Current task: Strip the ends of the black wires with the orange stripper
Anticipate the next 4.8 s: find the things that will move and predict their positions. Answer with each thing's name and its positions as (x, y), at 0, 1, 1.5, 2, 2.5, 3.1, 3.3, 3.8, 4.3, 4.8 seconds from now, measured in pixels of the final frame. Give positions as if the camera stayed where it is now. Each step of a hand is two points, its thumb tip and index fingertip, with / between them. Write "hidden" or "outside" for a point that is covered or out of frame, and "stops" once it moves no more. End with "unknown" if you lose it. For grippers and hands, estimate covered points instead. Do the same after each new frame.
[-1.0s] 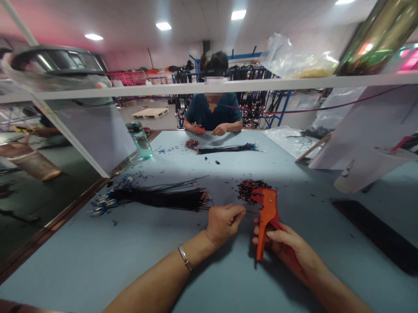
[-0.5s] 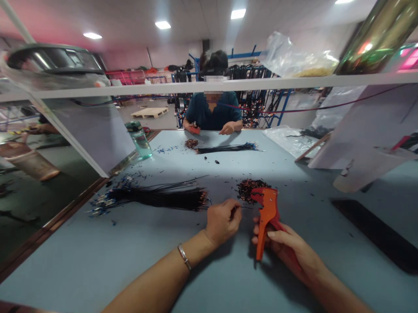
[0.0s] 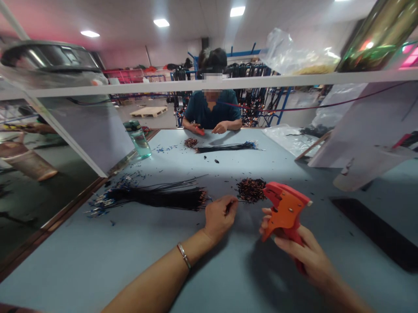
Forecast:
orange wire stripper: (285, 215) (278, 213) (274, 212) (266, 214) (262, 216) stops
right hand: (266, 237)/(256, 217) (260, 233)/(253, 220) (259, 236)/(250, 220) (263, 236)/(246, 224) (260, 241)/(243, 226) (260, 244)/(242, 227) (258, 243)/(242, 228) (258, 245)/(241, 228) (258, 248)/(242, 231) (259, 248)/(242, 231)

